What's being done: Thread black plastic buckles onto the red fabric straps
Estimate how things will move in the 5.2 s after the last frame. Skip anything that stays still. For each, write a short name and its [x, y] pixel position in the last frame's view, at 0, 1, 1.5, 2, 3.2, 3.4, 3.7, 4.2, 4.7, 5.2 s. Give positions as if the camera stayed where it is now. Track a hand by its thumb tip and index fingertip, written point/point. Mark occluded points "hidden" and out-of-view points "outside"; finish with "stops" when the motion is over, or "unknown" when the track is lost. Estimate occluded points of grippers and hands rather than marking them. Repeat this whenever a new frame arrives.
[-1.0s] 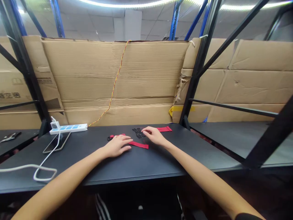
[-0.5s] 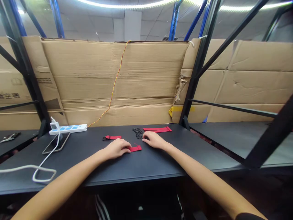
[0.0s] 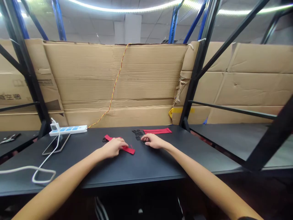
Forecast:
red fabric strap: [121, 145] [124, 150] [124, 149] [120, 151] [131, 141] [131, 143] [130, 143] [128, 142] [129, 144] [131, 150]
black plastic buckle: [144, 141] [137, 147] [135, 145] [134, 147] [131, 145] [128, 145] [128, 144] [131, 141] [132, 143] hidden
left hand: [121, 147]/[129, 149] [133, 146]/[132, 150] [134, 146]/[134, 143] [132, 147]/[133, 148] [133, 145]/[132, 143] [135, 152]/[135, 142] [134, 149]/[134, 142] [132, 145]/[134, 137] [133, 146]/[133, 142] [130, 149]/[132, 148]
right hand: [147, 144]/[141, 141] [138, 147]/[137, 145] [136, 145]/[135, 142] [135, 147]/[133, 145] [134, 147]/[134, 145] [134, 147]/[136, 143] [134, 145]/[137, 142] [135, 143]/[138, 140] [136, 143]/[138, 141] [138, 141]/[138, 139]

